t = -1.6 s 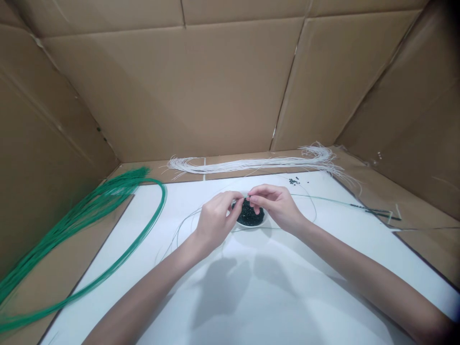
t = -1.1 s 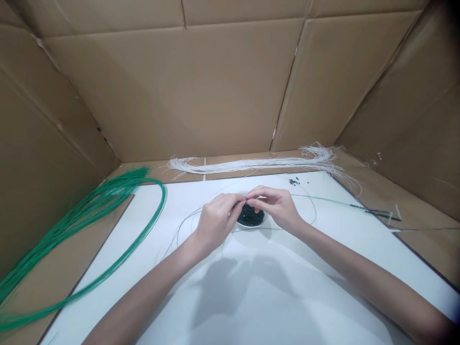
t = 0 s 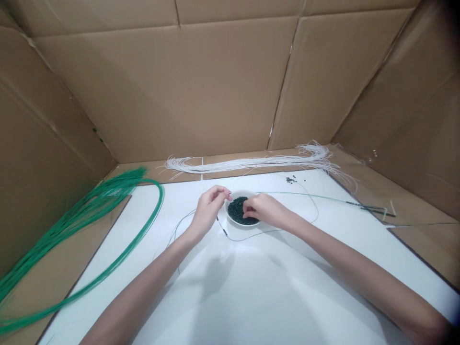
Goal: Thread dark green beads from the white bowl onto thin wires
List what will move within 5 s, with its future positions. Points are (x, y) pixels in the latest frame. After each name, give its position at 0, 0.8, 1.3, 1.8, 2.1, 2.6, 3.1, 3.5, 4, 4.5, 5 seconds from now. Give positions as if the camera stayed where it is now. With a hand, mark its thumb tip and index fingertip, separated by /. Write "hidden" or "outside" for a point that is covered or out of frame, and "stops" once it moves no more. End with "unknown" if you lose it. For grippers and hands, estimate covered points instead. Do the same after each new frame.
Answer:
left hand: (227, 194)/(230, 196) (235, 197)/(234, 199) (236, 199)/(234, 200) stops
right hand: (246, 214)/(246, 217) (248, 194)/(242, 193) (247, 196)/(240, 197) (247, 196)/(242, 196) (247, 195)/(241, 196) (247, 196)/(241, 197) (247, 196)/(242, 197) (246, 195)/(241, 196) (245, 196)/(241, 196) (246, 196)/(240, 197) (244, 199)/(240, 198)

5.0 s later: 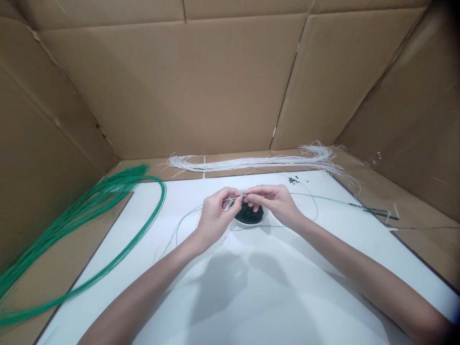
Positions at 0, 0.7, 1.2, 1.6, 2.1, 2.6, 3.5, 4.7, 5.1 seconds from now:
left hand: (239, 200)/(240, 201) (240, 199)/(241, 200) (241, 200)/(242, 200) (241, 201)/(242, 201) (242, 201)/(244, 202) (239, 198)/(241, 188) (239, 196)/(240, 193) stops

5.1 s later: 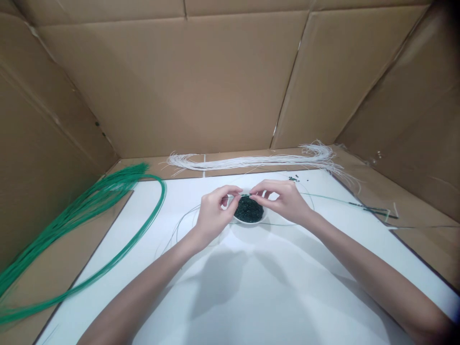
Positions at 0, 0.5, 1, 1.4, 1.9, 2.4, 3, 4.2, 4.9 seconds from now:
left hand: (237, 199)/(241, 194) (236, 202)/(250, 198) (236, 203)/(251, 198) (240, 198)/(241, 190) (225, 187)/(229, 185) (229, 187)/(228, 188) (236, 192)/(236, 194) (240, 195)/(239, 198) (239, 198)/(242, 201)
right hand: (254, 197)/(251, 199) (255, 196)/(252, 198) (255, 196)/(251, 199) (250, 201)/(246, 199) (249, 215)/(243, 216) (250, 207)/(247, 212) (252, 191)/(248, 192) (253, 195)/(251, 192) (251, 194)/(251, 200)

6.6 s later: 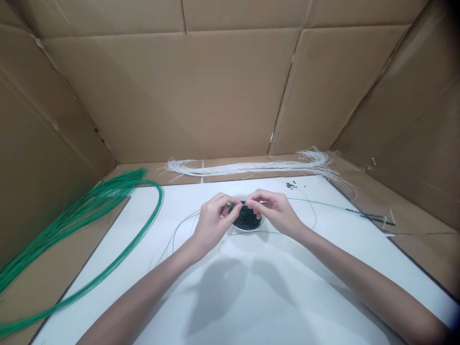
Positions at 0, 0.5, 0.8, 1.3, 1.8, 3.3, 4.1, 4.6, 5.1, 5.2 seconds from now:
right hand: (249, 203)/(248, 207) (253, 199)/(250, 195) (253, 199)/(248, 197) (252, 202)/(250, 198) (252, 201)/(250, 197) (249, 206)/(246, 203) (245, 208)/(244, 208) (247, 205)/(245, 209) (247, 201)/(246, 204) (246, 204)/(245, 200)

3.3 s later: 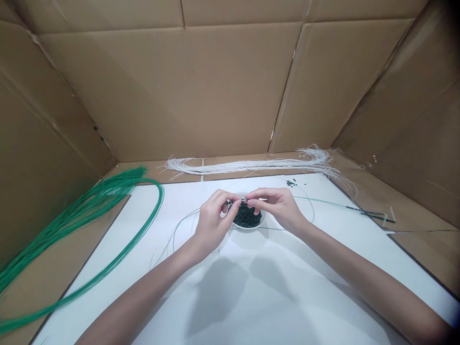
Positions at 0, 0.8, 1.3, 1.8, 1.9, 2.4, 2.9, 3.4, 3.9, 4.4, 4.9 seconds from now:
left hand: (238, 202)/(240, 205) (234, 202)/(244, 203) (237, 205)/(236, 208) (237, 203)/(238, 202) (236, 202)/(235, 200) (231, 198)/(232, 195) (232, 198)/(232, 196) (232, 197)/(234, 196) (234, 197)/(236, 202) stops
right hand: (249, 203)/(246, 200) (246, 205)/(244, 206) (247, 202)/(245, 207) (247, 199)/(246, 201) (246, 202)/(245, 198) (248, 218)/(244, 220) (245, 214)/(241, 218) (248, 196)/(244, 195) (250, 199)/(247, 197) stops

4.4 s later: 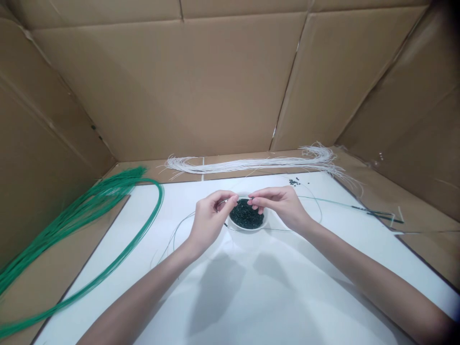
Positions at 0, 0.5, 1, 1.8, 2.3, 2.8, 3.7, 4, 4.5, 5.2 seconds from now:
thin green beading wire: (263, 228) (264, 229) (264, 229) (264, 229) (265, 230) (264, 229) (264, 230) (267, 232) (268, 241) (272, 242)
left hand: (236, 199)/(237, 202) (236, 199)/(237, 201) (236, 201)/(238, 204) (236, 202)/(238, 204) (238, 204)/(241, 204) (239, 204)/(242, 206) (239, 206)/(241, 208) (237, 206)/(240, 208) (244, 205)/(247, 206) (248, 205)/(247, 206)
right hand: (253, 202)/(248, 199) (253, 202)/(249, 200) (253, 200)/(249, 200) (253, 200)/(248, 203) (253, 202)/(247, 204) (253, 202)/(247, 206) (251, 204)/(245, 207) (249, 205)/(242, 208) (254, 205)/(249, 203) (257, 206)/(252, 204)

